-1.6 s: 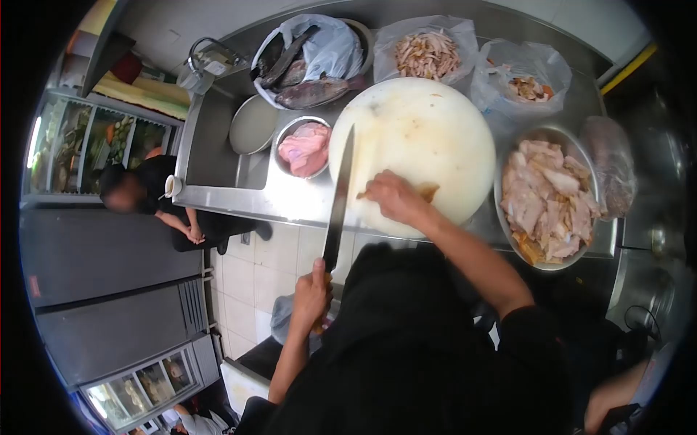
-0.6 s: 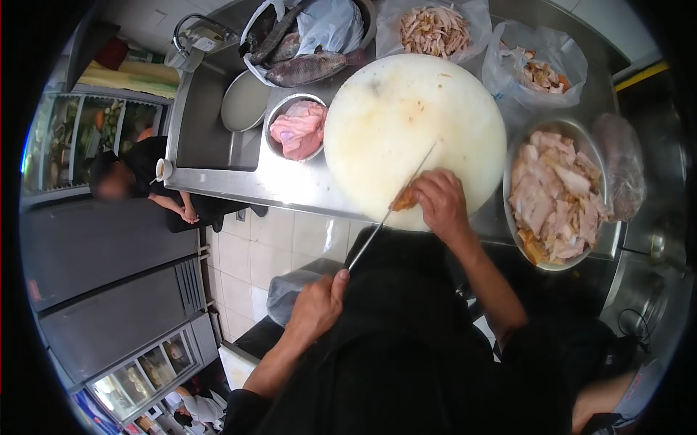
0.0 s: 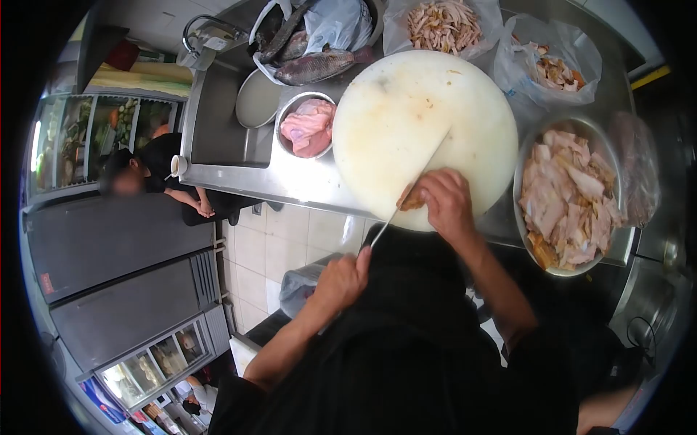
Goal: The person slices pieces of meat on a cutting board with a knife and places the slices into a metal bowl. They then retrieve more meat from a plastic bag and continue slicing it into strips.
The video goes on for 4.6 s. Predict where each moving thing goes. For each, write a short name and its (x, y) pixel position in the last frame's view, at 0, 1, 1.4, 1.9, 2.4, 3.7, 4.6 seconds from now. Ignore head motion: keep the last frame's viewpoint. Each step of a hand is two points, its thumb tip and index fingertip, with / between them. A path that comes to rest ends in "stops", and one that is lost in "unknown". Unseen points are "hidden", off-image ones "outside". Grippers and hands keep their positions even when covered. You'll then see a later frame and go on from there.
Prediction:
long knife with yellow handle: (390, 220) (392, 221) (385, 227) (391, 230) (397, 225) (400, 223) (406, 220)
browned piece of cooked meat: (414, 198) (422, 198) (427, 199) (431, 193) (430, 196) (436, 194) (443, 193)
left hand: (367, 256)/(356, 270) (369, 255)/(357, 275) (358, 262)/(351, 282) (362, 275)/(351, 292) (366, 264)/(358, 282) (370, 261)/(359, 282) (376, 255)/(365, 276)
right hand: (424, 193)/(422, 184) (429, 190)/(427, 182) (432, 189)/(433, 181) (433, 190)/(431, 182) (438, 192)/(437, 180) (442, 192)/(439, 180) (446, 190)/(445, 181)

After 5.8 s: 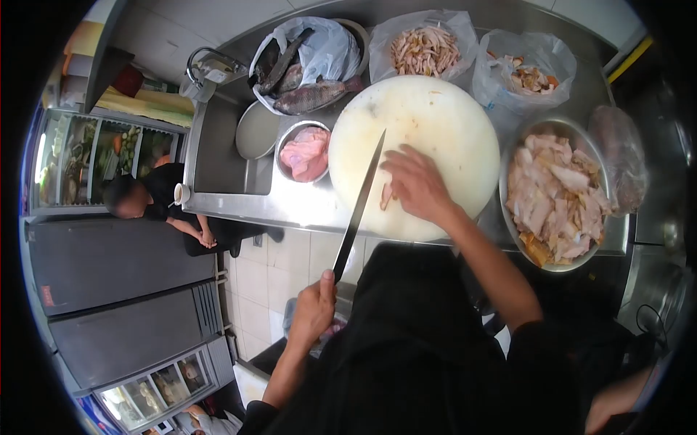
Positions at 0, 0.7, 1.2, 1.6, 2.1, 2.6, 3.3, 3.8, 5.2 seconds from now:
long knife with yellow handle: (353, 229) (349, 232) (349, 244) (352, 227) (343, 237) (355, 245) (356, 240) (363, 233) (354, 234)
browned piece of cooked meat: (389, 192) (410, 188) (409, 188) (395, 192) (397, 186) (404, 198) (390, 190) (388, 191) (385, 187)
left hand: (327, 270)/(332, 300) (322, 269)/(323, 295) (321, 281)/(320, 309) (327, 259)/(329, 288) (319, 271)/(324, 298) (327, 275)/(328, 306) (328, 274)/(325, 304) (341, 264)/(332, 286) (324, 272)/(325, 299)
right hand: (398, 180)/(393, 169) (393, 194)/(386, 196) (394, 192)/(389, 191) (399, 201)/(392, 177) (406, 179)/(404, 178) (409, 191)/(404, 188) (398, 194)/(391, 192) (398, 196)/(392, 195) (401, 194)/(397, 190)

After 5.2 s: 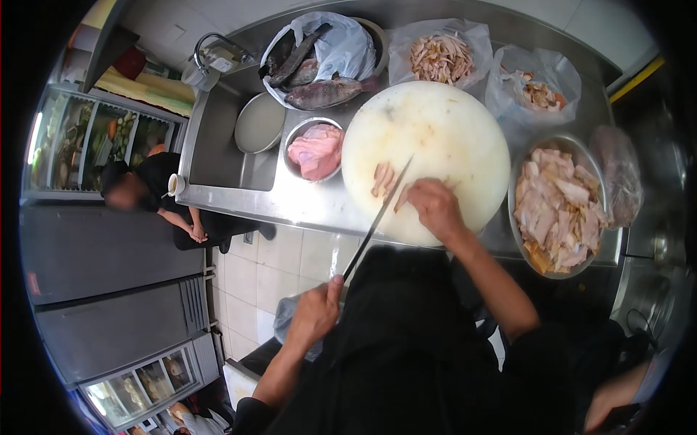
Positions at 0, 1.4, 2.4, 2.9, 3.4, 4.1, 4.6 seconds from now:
left hand: (337, 274)/(334, 302) (338, 275)/(334, 302) (339, 275)/(334, 304) (343, 283)/(335, 307) (348, 264)/(340, 292) (345, 275)/(339, 302) (343, 270)/(330, 296)
right hand: (416, 198)/(413, 194) (445, 195)/(444, 190) (418, 198)/(412, 198) (411, 198)/(411, 194) (448, 182)/(441, 171) (424, 194)/(422, 192) (422, 195)/(419, 196)

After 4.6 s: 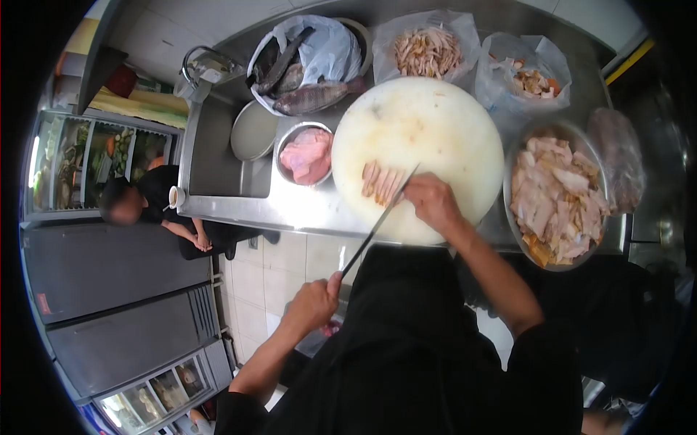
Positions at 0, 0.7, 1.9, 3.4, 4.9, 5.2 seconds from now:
long knife with yellow handle: (367, 239) (363, 235) (384, 246) (330, 225) (393, 135) (378, 126)
browned piece of cooked meat: (386, 184) (399, 188) (390, 188) (395, 186) (423, 50) hidden
left hand: (337, 274)/(328, 299) (334, 270)/(333, 295) (352, 284)/(345, 309) (315, 269)/(311, 292) (370, 144)/(378, 183) (356, 137)/(371, 172)
right hand: (413, 193)/(410, 195) (436, 196)/(434, 190) (423, 200)/(422, 195) (440, 192)/(438, 171) (411, 54)/(419, 43) (383, 40)/(384, 41)

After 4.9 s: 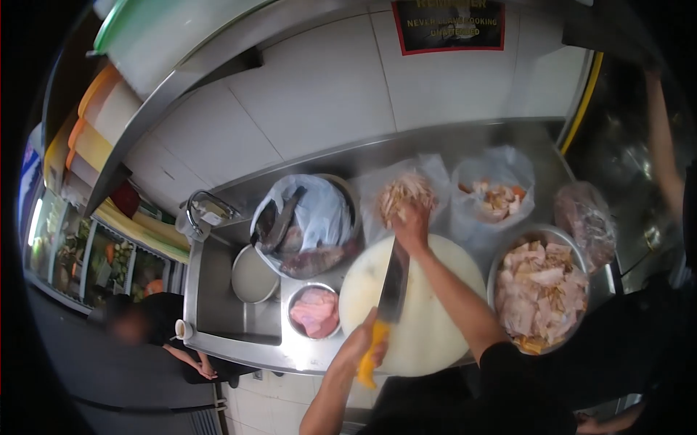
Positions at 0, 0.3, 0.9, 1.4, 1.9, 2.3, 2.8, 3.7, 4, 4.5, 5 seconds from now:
long knife with yellow handle: (391, 299) (377, 289) (383, 327) (375, 333) (363, 346) (358, 351) (354, 367) (340, 390) (341, 394) (346, 399) (351, 399)
long pale piece of cooked meat: hidden hidden hidden (532, 286) (543, 266) (457, 313) (436, 309) (413, 324) (414, 329) (398, 338) (393, 337)
left hand: (374, 308)/(386, 339) (361, 302)/(377, 329) (352, 350)/(367, 378) (346, 355)/(357, 385) (335, 370)/(352, 395) (335, 378)/(352, 399) (333, 389)/(348, 415) (321, 408)/(333, 430) (324, 411)/(334, 433) (327, 414)/outside (331, 413)/outside
right hand: (394, 214)/(399, 202) (367, 195)/(368, 195) (498, 237)/(498, 226) (545, 291)/(546, 275) (548, 275)/(549, 265) (464, 309)/(458, 299) (426, 314)/(434, 298) (400, 349)/(409, 329) (413, 347)/(416, 333) (397, 351)/(394, 341) (396, 351)/(392, 342)

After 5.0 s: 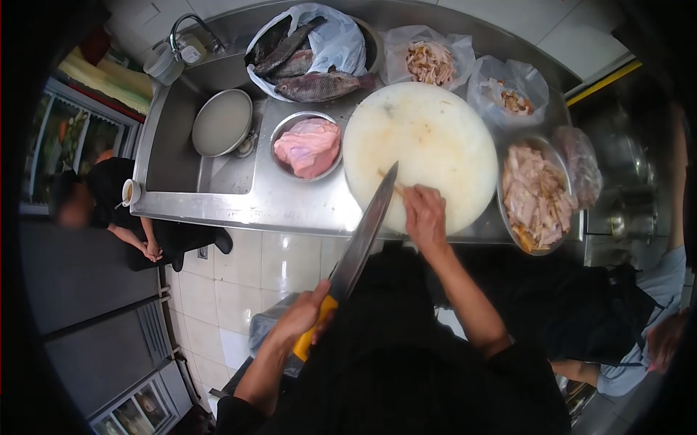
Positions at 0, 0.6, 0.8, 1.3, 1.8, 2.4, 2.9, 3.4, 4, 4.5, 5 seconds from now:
long knife with yellow handle: (353, 257) (368, 251) (375, 251) (373, 259) (378, 262) (385, 262) (392, 236) (388, 239) (379, 228) (357, 238) (360, 243)
long pale piece of cooked meat: (399, 188) (399, 189) (402, 189) (410, 195) (410, 194) (408, 193) (410, 198) (405, 202) (403, 191) (419, 155) hidden
slice of meat with brown skin: hidden hidden hidden hidden hidden (469, 184) (457, 173) stops
left hand: (326, 277)/(326, 318) (344, 265)/(341, 301) (351, 262)/(346, 298) (346, 271)/(339, 305) (354, 269)/(345, 302) (356, 274)/(346, 309) (367, 270)/(350, 298) (371, 279)/(354, 302) (366, 270)/(361, 304) (348, 278)/(360, 311) (352, 281)/(361, 312)
right hand: (407, 202)/(406, 188) (410, 199)/(409, 188) (410, 201)/(412, 186) (431, 218)/(431, 201) (426, 216)/(430, 202) (463, 191)/(464, 200) (426, 217)/(432, 201) (426, 216)/(433, 203) (415, 198)/(418, 190) (428, 162)/(432, 148) (493, 125)/(485, 101)

